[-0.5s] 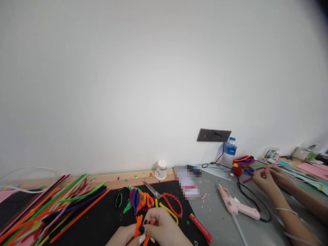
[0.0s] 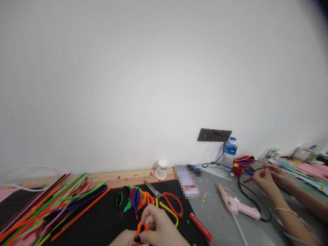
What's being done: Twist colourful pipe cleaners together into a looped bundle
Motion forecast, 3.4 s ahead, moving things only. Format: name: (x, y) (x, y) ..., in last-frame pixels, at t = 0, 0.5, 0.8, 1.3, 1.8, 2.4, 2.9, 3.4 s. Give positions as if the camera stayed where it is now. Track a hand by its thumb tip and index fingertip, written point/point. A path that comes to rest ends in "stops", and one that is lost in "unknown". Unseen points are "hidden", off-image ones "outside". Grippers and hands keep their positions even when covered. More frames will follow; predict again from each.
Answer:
looped orange pipe cleaner: (142, 230) (139, 223) (140, 211) (140, 209) (138, 208) (142, 214) (143, 209) (143, 211)
right hand: (143, 241)/(143, 224) (149, 217)/(152, 216) (149, 209)/(153, 213) (149, 207)/(155, 215) (148, 210)/(154, 217) (148, 210)/(151, 216) (150, 208)/(153, 214) (150, 211)/(155, 218)

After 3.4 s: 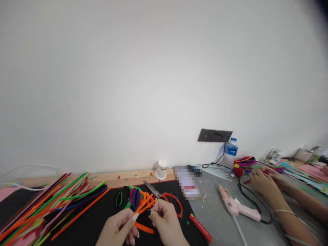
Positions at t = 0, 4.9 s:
right hand: (149, 211)/(154, 218) (148, 222)/(150, 229)

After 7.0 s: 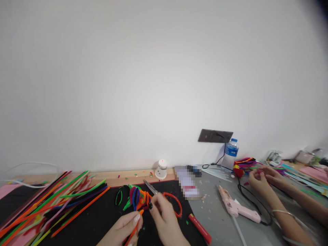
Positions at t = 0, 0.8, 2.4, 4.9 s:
looped orange pipe cleaner: (135, 227) (126, 210) (124, 218) (124, 208)
red and yellow scissors: (159, 195) (155, 201) (149, 214) (160, 194)
left hand: (140, 215)/(139, 232) (131, 203)/(132, 211) (133, 204)/(133, 216) (126, 199)/(127, 196)
right hand: (155, 207)/(152, 210) (157, 213)/(163, 208) (156, 220)/(157, 225) unknown

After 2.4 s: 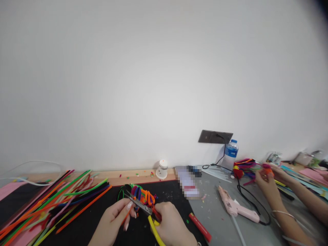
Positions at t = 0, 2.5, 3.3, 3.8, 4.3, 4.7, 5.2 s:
looped orange pipe cleaner: (127, 216) (125, 206) (141, 211) (141, 216) (137, 219) (141, 211) (142, 207)
red and yellow scissors: (150, 213) (161, 193) stops
left hand: (135, 202)/(135, 214) (128, 198)/(128, 194) (141, 211)/(136, 225) (142, 211)/(138, 223) (139, 209)/(132, 225) (140, 209)/(134, 232) (140, 208)/(134, 230)

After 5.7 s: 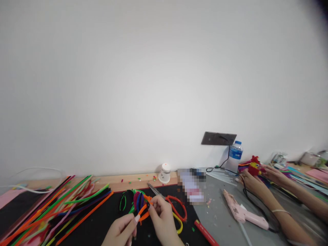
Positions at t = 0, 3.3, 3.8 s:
straight orange pipe cleaner: (86, 217) (87, 203) hidden
left hand: (140, 214)/(134, 236) (92, 201)/(96, 191) unknown

